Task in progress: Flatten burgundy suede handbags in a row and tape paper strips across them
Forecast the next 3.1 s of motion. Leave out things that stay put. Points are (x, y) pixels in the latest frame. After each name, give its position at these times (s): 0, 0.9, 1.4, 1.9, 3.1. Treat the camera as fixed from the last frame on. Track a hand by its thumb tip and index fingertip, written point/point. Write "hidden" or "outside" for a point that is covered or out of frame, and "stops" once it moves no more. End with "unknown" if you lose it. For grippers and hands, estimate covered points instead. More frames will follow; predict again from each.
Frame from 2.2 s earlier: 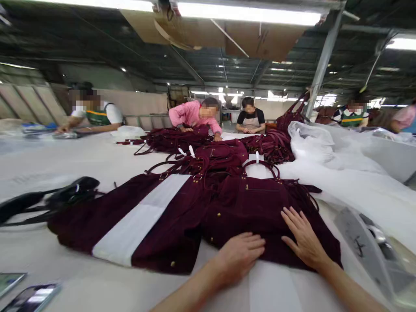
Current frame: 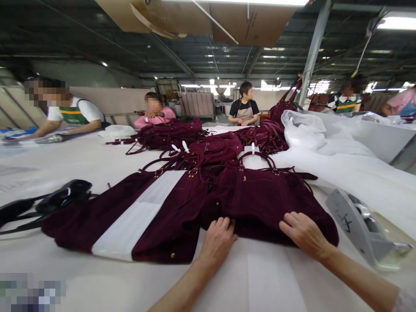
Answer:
burgundy suede handbag: (266, 205) (267, 205) (260, 195) (257, 197) (251, 196)
left hand: (235, 234)/(235, 221) (240, 242)/(245, 233) (292, 236)/(299, 220) (282, 241)/(296, 215) (289, 248)/(299, 230)
right hand: (284, 227)/(284, 231) (314, 253)/(291, 240) (313, 248)/(289, 228) (324, 231)/(320, 216) (295, 223)/(295, 204)

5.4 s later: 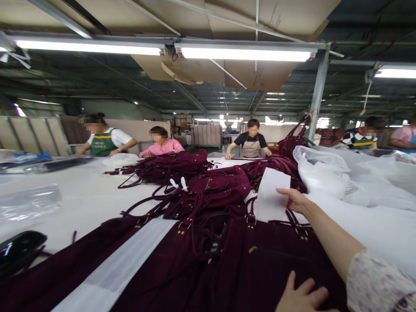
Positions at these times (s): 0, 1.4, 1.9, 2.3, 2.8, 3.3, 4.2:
burgundy suede handbag: hidden (274, 271) outside outside outside outside outside
white paper strip: (272, 198) (268, 191) (274, 200) (300, 292) (304, 303) (306, 311) outside
right hand: (277, 197)/(276, 194) (272, 204)/(273, 205) (287, 213)/(287, 212) outside/(306, 300) outside outside outside

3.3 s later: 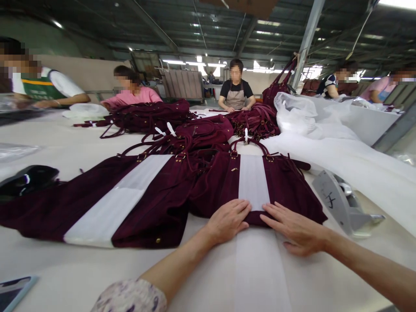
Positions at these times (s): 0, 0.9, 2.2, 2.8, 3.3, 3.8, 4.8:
white paper strip: (253, 184) (253, 191) (246, 183) (252, 176) (251, 174) (251, 177) (248, 178)
left hand: (248, 226)/(253, 208) (242, 218)/(244, 218) (254, 206)/(252, 193) (258, 200)/(257, 187) (258, 197)/(257, 186) (264, 197)/(260, 188) (271, 207)/(263, 193)
right hand: (287, 243)/(262, 219) (267, 217)/(260, 218) (245, 175)/(242, 166) (314, 165)/(309, 170) (359, 191)/(364, 197) (361, 229)/(366, 239) (258, 174)/(259, 175)

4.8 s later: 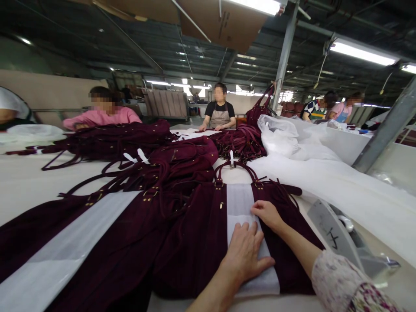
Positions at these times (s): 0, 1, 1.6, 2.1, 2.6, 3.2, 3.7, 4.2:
white paper strip: (242, 218) (243, 214) (247, 212) (250, 220) (244, 231) (243, 232) (245, 229) (245, 222)
left hand: (274, 262)/(262, 239) (256, 250)/(253, 233) (256, 243)/(252, 240) (255, 255)/(252, 252) (259, 268)/(250, 258) (261, 271)/(251, 249) (261, 271)/(251, 249) (257, 269)/(249, 248)
right hand: (253, 210)/(254, 211) (294, 186)/(293, 192) (369, 225)/(380, 232) (365, 287)/(374, 284) (229, 213)/(236, 208) (231, 214)/(231, 205) (232, 215)/(234, 198) (248, 214)/(242, 203)

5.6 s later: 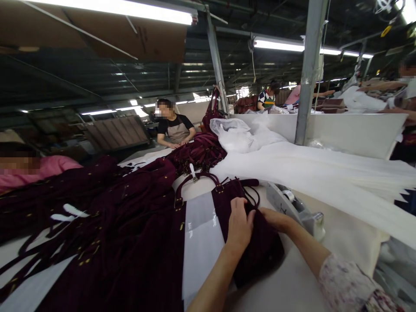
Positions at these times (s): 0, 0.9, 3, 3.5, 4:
burgundy suede handbag: (207, 244) (206, 252) (186, 273) stops
left hand: (251, 211)/(252, 205) (265, 227)/(268, 225) unknown
right hand: (247, 215)/(245, 218) (280, 251)/(276, 248) unknown

